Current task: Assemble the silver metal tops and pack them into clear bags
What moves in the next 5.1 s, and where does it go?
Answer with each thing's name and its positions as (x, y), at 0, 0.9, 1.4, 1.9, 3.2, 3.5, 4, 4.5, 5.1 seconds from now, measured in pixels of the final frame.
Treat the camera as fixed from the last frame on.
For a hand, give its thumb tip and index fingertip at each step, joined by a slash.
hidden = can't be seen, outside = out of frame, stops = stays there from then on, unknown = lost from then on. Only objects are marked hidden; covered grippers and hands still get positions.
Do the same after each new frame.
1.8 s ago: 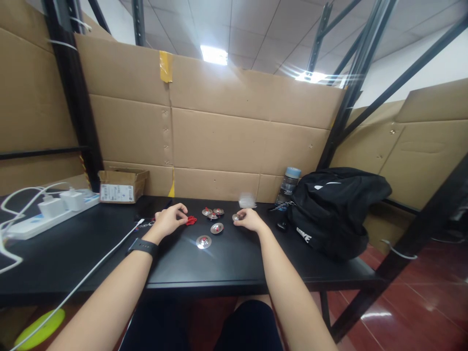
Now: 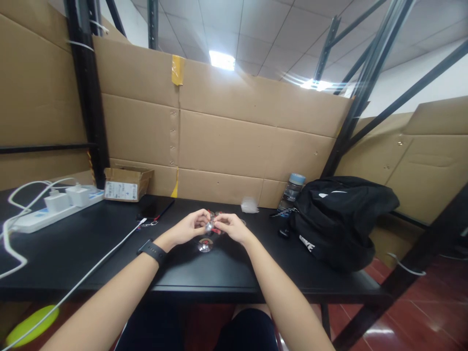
silver metal top disc: (209, 226) (240, 221) (238, 223) hidden hidden hidden hidden hidden hidden
silver metal top disc: (205, 245) (205, 245) (205, 245) (206, 234) (241, 211) (240, 221) hidden hidden hidden
left hand: (212, 230)/(210, 222) (192, 220)/(194, 221) (191, 224)/(193, 222) (198, 222)/(198, 222) (189, 215)/(188, 215) (193, 222)/(193, 223) (191, 222)/(192, 223) (198, 221)/(199, 221) (207, 221)/(209, 219)
right hand: (214, 225)/(213, 225) (245, 217)/(243, 213) (240, 218)/(238, 211) (208, 232)/(206, 232) (238, 217)/(240, 206) (238, 227)/(240, 218) (232, 223)/(231, 216) (221, 226)/(212, 220) (210, 227)/(209, 216)

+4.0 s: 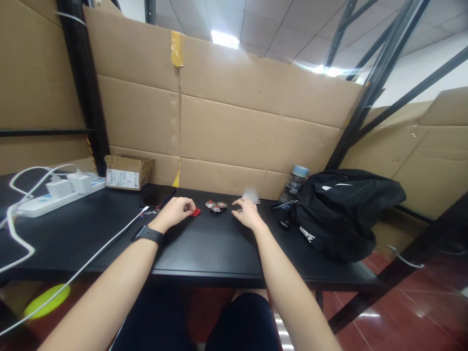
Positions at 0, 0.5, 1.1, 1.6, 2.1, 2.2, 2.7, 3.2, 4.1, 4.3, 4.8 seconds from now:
silver metal top disc: hidden (219, 206) (214, 209) (216, 206) (242, 213) (241, 213) (240, 213) hidden hidden hidden hidden
silver metal top disc: (216, 210) (216, 210) (216, 210) (216, 210) (216, 210) (216, 210) (216, 210) (216, 210) (214, 215) (213, 214) (242, 200)
left hand: (193, 212)/(194, 212) (199, 210)/(200, 211) (209, 210)/(211, 209) (207, 208)/(207, 208) (194, 210)/(194, 210) (193, 210)/(194, 211) (192, 208)/(193, 208) (194, 206)/(196, 207) (212, 217)/(213, 218) (211, 214)/(211, 216) (193, 201)/(193, 202)
right hand: (233, 213)/(232, 206) (222, 216)/(213, 210) (211, 217)/(210, 206) (212, 215)/(214, 201) (241, 219)/(244, 211) (242, 220)/(243, 212) (238, 217)/(238, 210) (216, 215)/(213, 206) (217, 217)/(214, 215) (219, 216)/(215, 215) (245, 200)/(244, 198)

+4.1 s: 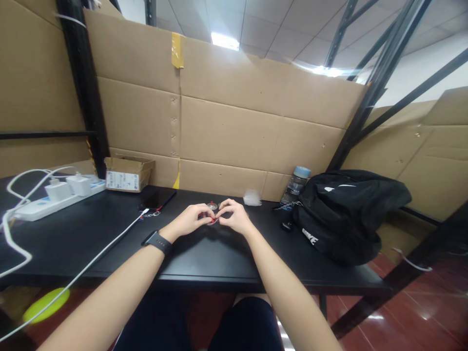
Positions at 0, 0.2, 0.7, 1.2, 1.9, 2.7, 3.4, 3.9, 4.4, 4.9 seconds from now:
silver metal top disc: (215, 217) (214, 216) (243, 202) (242, 215) hidden hidden hidden hidden hidden hidden
silver metal top disc: (212, 206) (212, 206) (212, 206) (212, 206) (210, 207) (212, 205) (209, 203) (236, 207) (240, 213) (242, 214)
left hand: (213, 219)/(214, 220) (212, 216)/(212, 218) (194, 203)/(194, 204) (191, 209)/(196, 209) (191, 206)/(195, 206) (208, 204)/(206, 207) (206, 205)/(206, 205) (195, 206)/(194, 208) (192, 205)/(193, 206) (192, 204)/(193, 205)
right hand: (218, 219)/(215, 217) (220, 219)/(216, 217) (246, 201)/(245, 200) (248, 213)/(245, 211) (211, 212)/(209, 206) (206, 210)/(208, 200) (205, 204)/(205, 199) (233, 213)/(235, 207) (240, 220)/(240, 211) (243, 222)/(242, 213)

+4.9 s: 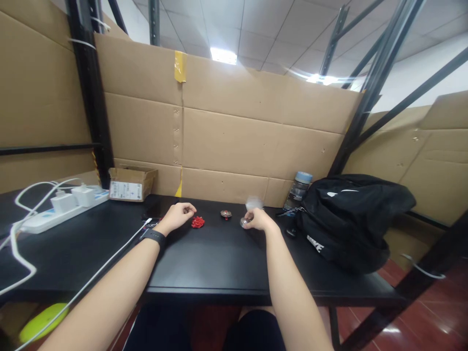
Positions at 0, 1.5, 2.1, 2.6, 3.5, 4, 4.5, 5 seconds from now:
silver metal top disc: (245, 221) (212, 214) (214, 212) (236, 207) (245, 220) hidden hidden hidden
silver metal top disc: (226, 214) (226, 214) (226, 214) (226, 214) (226, 214) (226, 214) (224, 210) (214, 215)
left hand: (195, 212)/(195, 213) (208, 214)/(208, 215) (211, 214)/(210, 214) (197, 214)/(196, 214) (196, 217)/(199, 217) (191, 218)/(201, 217) (195, 210)/(202, 211) (212, 218)/(213, 218)
right hand: (246, 229)/(245, 220) (211, 219)/(206, 208) (206, 222)/(209, 205) (229, 213)/(232, 202) (242, 228)/(244, 217) (231, 219)/(227, 212) (225, 211)/(223, 212) (217, 215)/(215, 213)

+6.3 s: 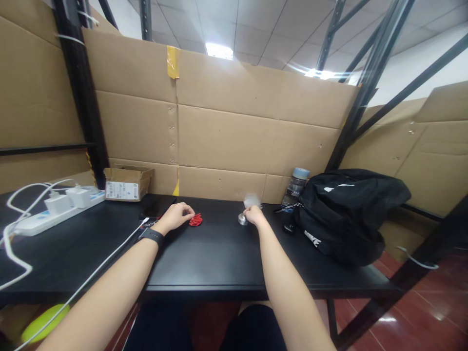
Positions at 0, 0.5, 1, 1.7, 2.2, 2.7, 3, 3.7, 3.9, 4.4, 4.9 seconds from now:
stack of silver metal discs: (242, 220) (243, 218) (249, 217) (247, 219) (241, 217) (235, 215) (230, 221) stops
pile of red plastic stems: (196, 220) (196, 220) (196, 220) (196, 220) (196, 220) (196, 220) (196, 220) (196, 220) (197, 219) (197, 219) (205, 213)
left hand: (194, 215)/(194, 217) (192, 209)/(193, 209) (192, 201)/(194, 209) (191, 199)/(195, 209) (192, 199)/(196, 208) (192, 199)/(195, 207) (196, 207)/(196, 209) (198, 227)/(202, 214) (199, 224)/(202, 218) (199, 221)/(202, 217) (207, 211)/(209, 208)

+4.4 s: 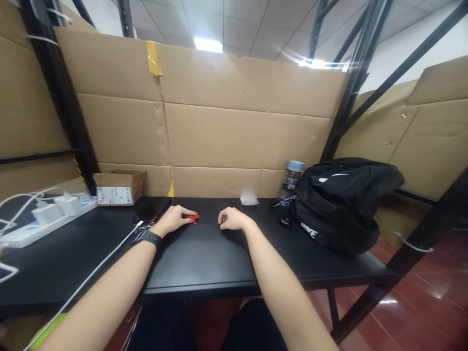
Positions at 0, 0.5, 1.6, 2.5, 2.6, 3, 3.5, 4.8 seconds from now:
stack of silver metal discs: (223, 219) (225, 219) (225, 219) (228, 215) (230, 214) (236, 211) (238, 208) (241, 207)
pile of red plastic stems: (192, 218) (201, 212) (202, 208) (208, 212) (210, 216) (211, 220) (201, 208) (201, 209)
left hand: (195, 220)/(198, 216) (203, 210)/(205, 207) (200, 211)/(206, 208) (200, 214)/(213, 213) (202, 216)/(214, 218) (212, 219)/(211, 223) (199, 208)/(200, 210) (202, 207)/(202, 209)
right hand: (223, 229)/(220, 226) (223, 229)/(220, 225) (225, 228)/(221, 225) (226, 226)/(223, 220) (229, 225)/(226, 217) (233, 221)/(231, 211) (233, 215)/(236, 207) (233, 213)/(239, 206)

